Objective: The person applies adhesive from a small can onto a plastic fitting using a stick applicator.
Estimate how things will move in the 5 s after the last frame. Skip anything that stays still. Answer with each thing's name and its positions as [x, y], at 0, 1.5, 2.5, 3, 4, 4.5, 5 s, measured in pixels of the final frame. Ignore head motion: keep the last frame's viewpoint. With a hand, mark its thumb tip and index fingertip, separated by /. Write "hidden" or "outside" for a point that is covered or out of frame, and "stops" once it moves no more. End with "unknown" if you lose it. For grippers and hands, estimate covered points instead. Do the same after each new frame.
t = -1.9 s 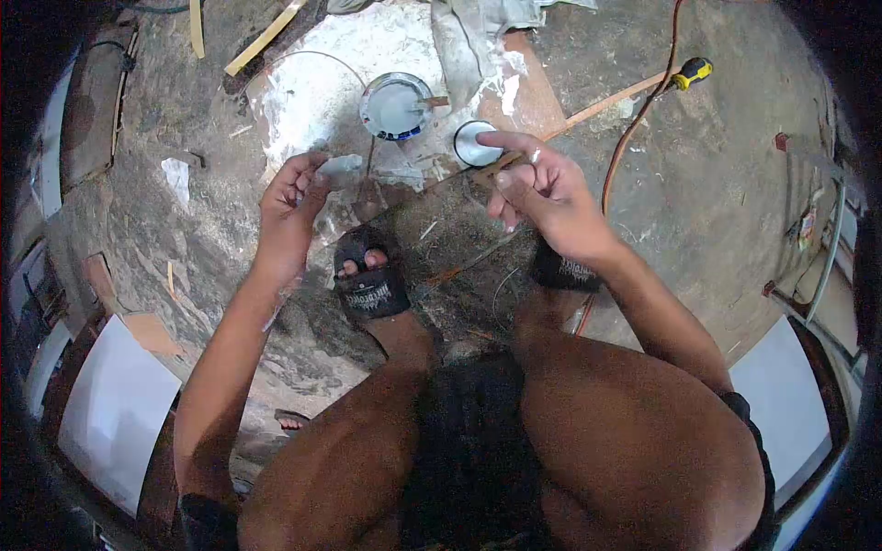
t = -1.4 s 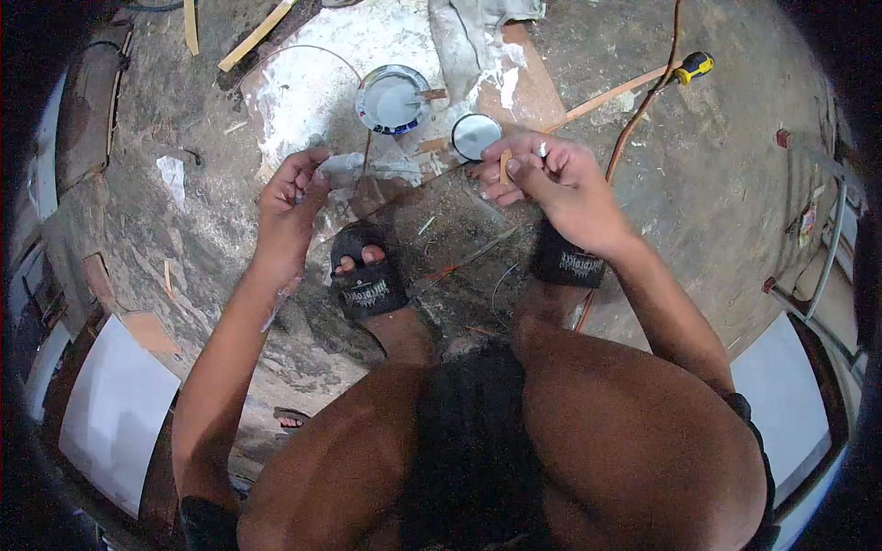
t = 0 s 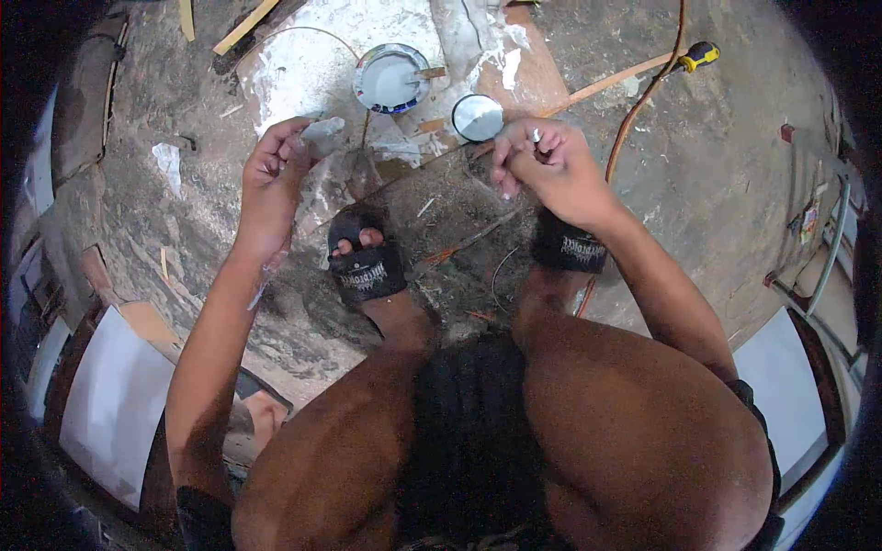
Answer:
small whitish plastic bottle-shaped fitting: [321, 132] [321, 137] [376, 158] [377, 163] [366, 167] [346, 165] [358, 155]
thin wooden splinter: [502, 156] [498, 166] [431, 163] [423, 155] [497, 118] [480, 107] hidden
left hand: [301, 136]/[314, 124] [305, 143]/[314, 126] [357, 156]/[363, 135] [358, 163]/[363, 139] [346, 156]/[357, 141] [332, 164]/[339, 148] [350, 171]/[352, 135]
right hand: [508, 157]/[498, 162] [507, 161]/[480, 138] [471, 172]/[430, 90] [471, 162]/[415, 92] [539, 114]/[513, 54] [493, 96]/[480, 64] [432, 85]/[451, 69]

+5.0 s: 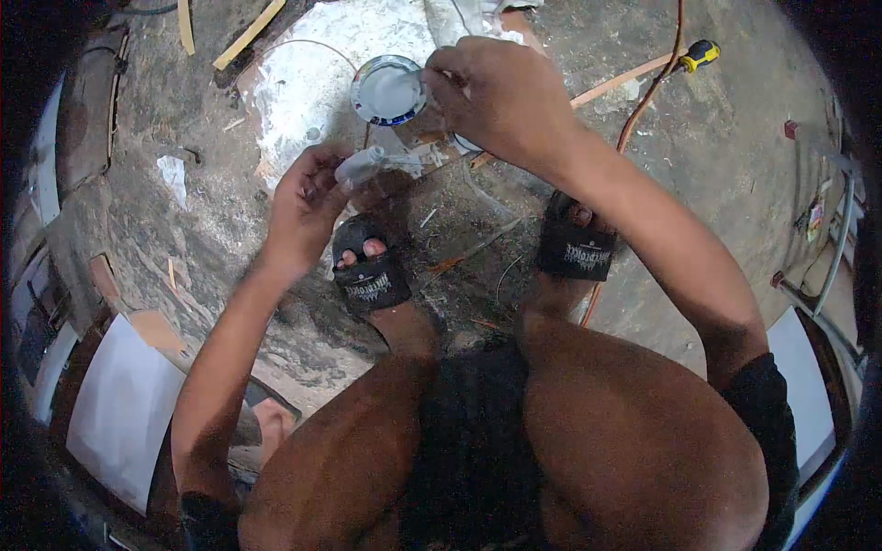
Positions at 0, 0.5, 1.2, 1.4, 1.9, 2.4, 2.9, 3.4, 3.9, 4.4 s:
small whitish plastic bottle-shaped fitting: [358, 168] [348, 177] [329, 151] [318, 152] [317, 146] [334, 126] [339, 118] [352, 121] stops
flat coated wooden applicator stick: hidden hidden hidden hidden [384, 68] [411, 48] [403, 52] [388, 77] [386, 82] [383, 84]
left hand: [350, 184]/[351, 148] [354, 184]/[349, 159] [329, 168]/[312, 139] [330, 167]/[315, 141] [325, 159]/[312, 136] [337, 146]/[323, 120] [342, 143]/[328, 114] [358, 147]/[343, 113] stops
right hand: [428, 98]/[446, 80] [425, 95]/[432, 78] [410, 100]/[421, 92] [407, 102]/[412, 94] [400, 61]/[410, 58] [479, 13]/[485, 23] [501, 12]/[499, 11] [486, 46]/[489, 36] [486, 50]/[485, 43] [494, 51]/[487, 41]

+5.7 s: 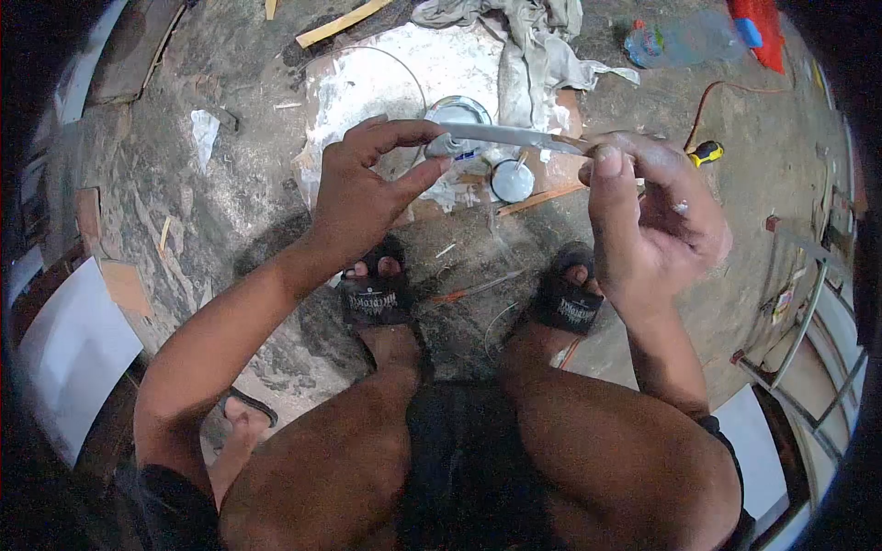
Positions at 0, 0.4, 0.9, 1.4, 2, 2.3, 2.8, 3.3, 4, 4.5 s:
small whitish plastic bottle-shaped fitting: [442, 146] [441, 143] [442, 144] [442, 143] [440, 143] [440, 143] [437, 143] [438, 143] [435, 133] [417, 146]
flat coated wooden applicator stick: [524, 138] [526, 142] [530, 143] [528, 145] [526, 147] [524, 148] [522, 152] [518, 151] [535, 135] [477, 140]
left hand: [438, 167]/[431, 136] [442, 163]/[435, 131] [441, 163]/[434, 132] [442, 162]/[438, 132] [440, 162]/[436, 132] [436, 163]/[435, 131] [441, 160]/[437, 129] [439, 162]/[437, 129] [435, 153]/[430, 123] [412, 160]/[407, 134]
right hand: [606, 151]/[603, 140] [607, 160]/[607, 144] [598, 166]/[606, 151] [602, 163]/[600, 151] [600, 167]/[603, 153] [599, 169]/[602, 156] [592, 173]/[596, 156] [583, 169]/[592, 155] [593, 157]/[596, 150] [488, 153]/[486, 148]

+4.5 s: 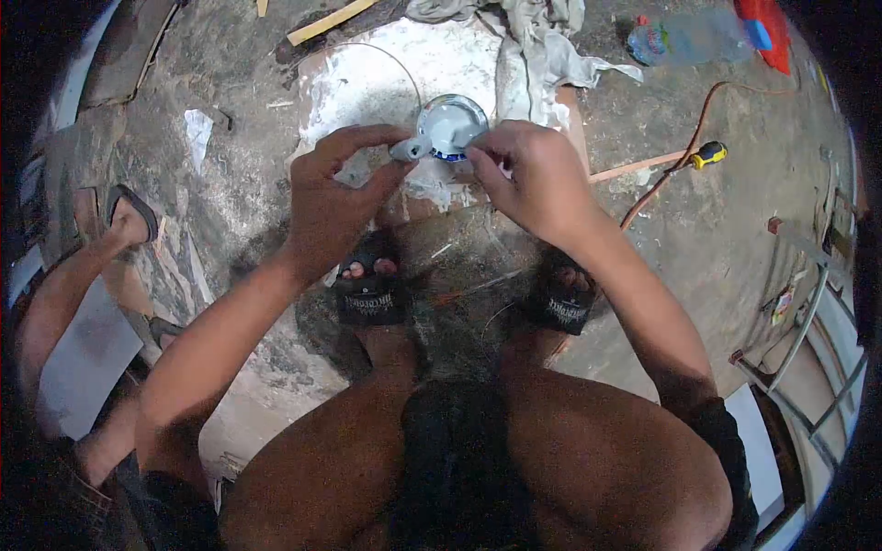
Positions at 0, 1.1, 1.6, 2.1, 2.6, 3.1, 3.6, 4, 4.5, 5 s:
small whitish plastic bottle-shaped fitting: [409, 149] [412, 134] [412, 129] [416, 130] [420, 128] [426, 131] [432, 146] [438, 171] [444, 158] [440, 151]
flat coated wooden applicator stick: [471, 142] [527, 115] [535, 118] [536, 119] [534, 126] [538, 130] [533, 134] [532, 141] [533, 145] [532, 151]
left hand: [403, 164]/[399, 137] [409, 156]/[405, 128] [410, 148]/[405, 121] [416, 152]/[411, 120] [420, 151]/[411, 119] [422, 151]/[419, 123] [428, 169]/[428, 139] [438, 189]/[432, 156] [443, 179]/[435, 145] [443, 170]/[435, 139]
right hand: [483, 156]/[482, 150] [581, 119]/[578, 119] [602, 126]/[601, 122] [610, 129]/[610, 126] [611, 142]/[608, 131] [615, 143]/[614, 140] [609, 149]/[610, 137] [605, 155]/[608, 153] [614, 158]/[612, 149] [618, 167]/[615, 153]

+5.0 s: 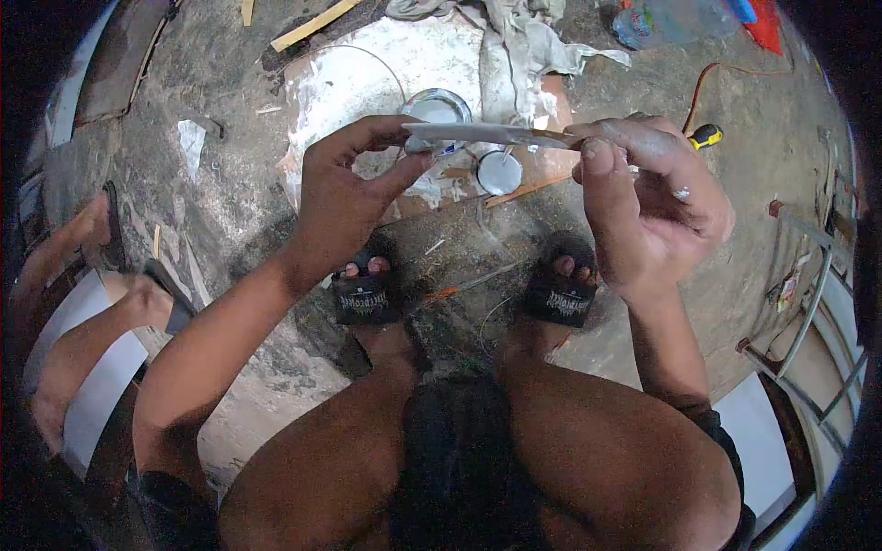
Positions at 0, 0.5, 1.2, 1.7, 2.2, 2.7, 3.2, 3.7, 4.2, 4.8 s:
small whitish plastic bottle-shaped fitting: [420, 145] [419, 143] [420, 147] [418, 145] [417, 145] [414, 141] [410, 136] [386, 145] [376, 142] [364, 145]
flat coated wooden applicator stick: [500, 134] [500, 140] [501, 144] [498, 148] [492, 149] [498, 132] [498, 113] [448, 107] [442, 143] [439, 144]
left hand: [424, 163]/[415, 133] [415, 161]/[412, 127] [426, 164]/[421, 132] [422, 164]/[419, 131] [422, 164]/[419, 130] [416, 162]/[414, 132] [409, 157]/[409, 127] [387, 164]/[384, 138] [378, 159]/[364, 132] [391, 157]/[378, 126]
right hand: [593, 143]/[589, 128] [590, 153]/[587, 133] [589, 163]/[586, 146] [591, 165]/[587, 148] [575, 166]/[578, 148] [567, 144]/[565, 135] [555, 127]/[559, 117] [459, 130]/[469, 128] [449, 160]/[456, 151] [440, 139]/[454, 140]

